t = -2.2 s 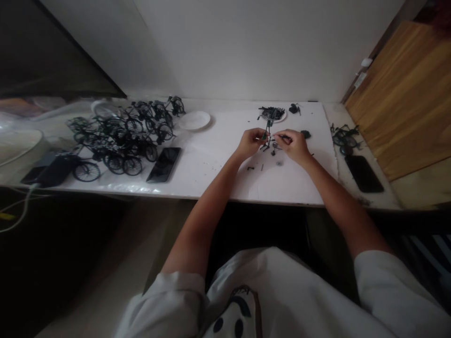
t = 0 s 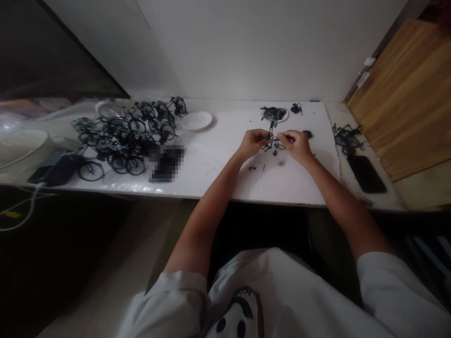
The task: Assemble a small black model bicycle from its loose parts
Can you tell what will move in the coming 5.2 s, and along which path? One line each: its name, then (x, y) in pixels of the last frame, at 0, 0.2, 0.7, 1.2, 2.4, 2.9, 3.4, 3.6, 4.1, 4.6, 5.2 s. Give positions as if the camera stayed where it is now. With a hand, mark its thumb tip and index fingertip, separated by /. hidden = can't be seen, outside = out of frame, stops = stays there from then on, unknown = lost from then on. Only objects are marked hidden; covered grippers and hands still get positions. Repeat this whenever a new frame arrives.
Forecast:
small black model bicycle frame: (271, 134) (271, 135) (271, 135) (271, 135) (270, 135) (270, 135) (270, 134) (270, 134) (271, 135) (271, 133) (262, 128)
left hand: (271, 141)/(271, 138) (271, 140)/(271, 137) (272, 141)/(271, 138) (272, 142)/(273, 139) (269, 142)/(272, 138) (268, 142)/(271, 138) (269, 142)/(272, 138) (268, 141)/(271, 137) (267, 141)/(270, 138) (267, 139)/(271, 135) (266, 137)/(259, 133)

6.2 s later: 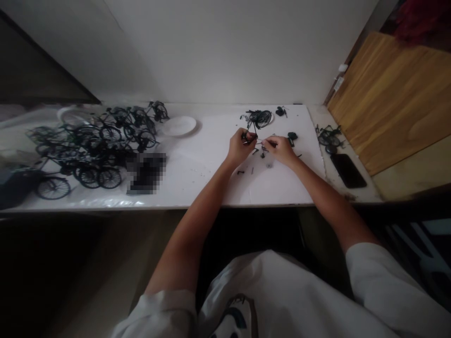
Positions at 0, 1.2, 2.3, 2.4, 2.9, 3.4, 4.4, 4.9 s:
left hand: (256, 142)/(247, 138) (258, 148)/(256, 137) (257, 147)/(257, 138) (257, 147)/(257, 138) (257, 145)/(255, 137) (257, 145)/(256, 137) (258, 144)/(253, 137) (257, 140)/(251, 135)
right hand: (263, 141)/(263, 147) (266, 139)/(264, 141) (267, 134)/(271, 144) (267, 134)/(270, 145) (264, 137)/(270, 138) (265, 135)/(272, 140) (265, 136)/(267, 142) (263, 140)/(261, 144)

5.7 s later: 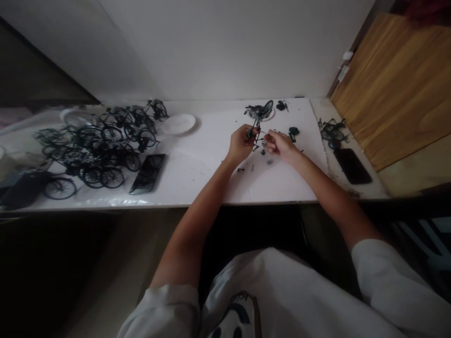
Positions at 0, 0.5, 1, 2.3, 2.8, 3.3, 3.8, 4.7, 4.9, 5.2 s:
left hand: (258, 137)/(256, 134) (256, 136)/(253, 132) (258, 138)/(256, 134) (255, 135)/(255, 131) (257, 138)/(257, 137) (255, 138)/(256, 136) (249, 137)/(254, 136) (247, 138)/(259, 124) stops
right hand: (266, 127)/(267, 139) (265, 133)/(262, 138) (265, 128)/(265, 143) (265, 132)/(261, 132) (260, 136)/(258, 137) (260, 138)/(259, 140) (257, 135)/(257, 147) (260, 134)/(264, 145) (259, 133)/(263, 143) (259, 136)/(259, 145)

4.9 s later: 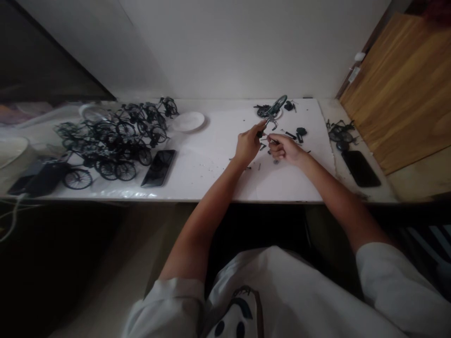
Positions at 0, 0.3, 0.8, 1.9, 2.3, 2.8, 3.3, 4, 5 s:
small black model bicycle frame: (267, 122) (267, 123) (268, 123) (260, 119) (256, 119) stops
small black screwdriver: (275, 142) (276, 141) (276, 141) (285, 134) (283, 132) (282, 139) (283, 137) stops
left hand: (254, 137)/(266, 123) (254, 137)/(265, 125) (254, 139)/(265, 126) (260, 127)/(258, 124) (258, 125)/(256, 124) (256, 128)/(256, 125) (255, 128)/(255, 126) (266, 136)/(251, 129) (263, 136)/(249, 129)
right hand: (268, 133)/(271, 142) (267, 135)/(266, 144) (268, 130)/(269, 144) (278, 136)/(278, 139) (273, 135)/(272, 135) (275, 147)/(276, 143) (273, 142)/(277, 142) (270, 135)/(274, 138) (269, 135)/(271, 139)

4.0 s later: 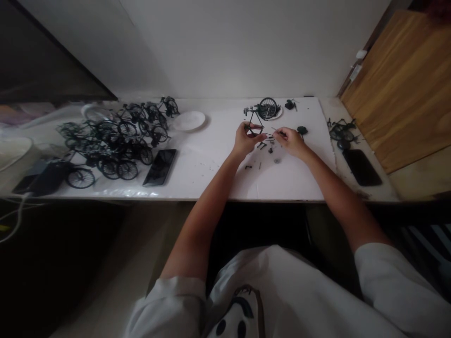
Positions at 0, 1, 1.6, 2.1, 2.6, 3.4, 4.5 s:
small black model bicycle frame: (256, 120) (254, 120) (262, 123) (262, 123) (264, 124) (267, 126) (269, 129)
small black screwdriver: (280, 133) (280, 135) (283, 133) (291, 128) (287, 131) (283, 135) (286, 134)
left hand: (267, 135)/(251, 128) (264, 135)/(250, 128) (270, 135)/(257, 131) (268, 134)/(257, 131) (269, 134)/(257, 131) (270, 138)/(260, 134) (272, 139)/(262, 135)
right hand: (271, 134)/(275, 137) (270, 135)/(271, 138) (271, 131)/(274, 135) (283, 123)/(281, 122) (274, 128)/(274, 129) (272, 133)/(269, 136) (270, 130)/(271, 127)

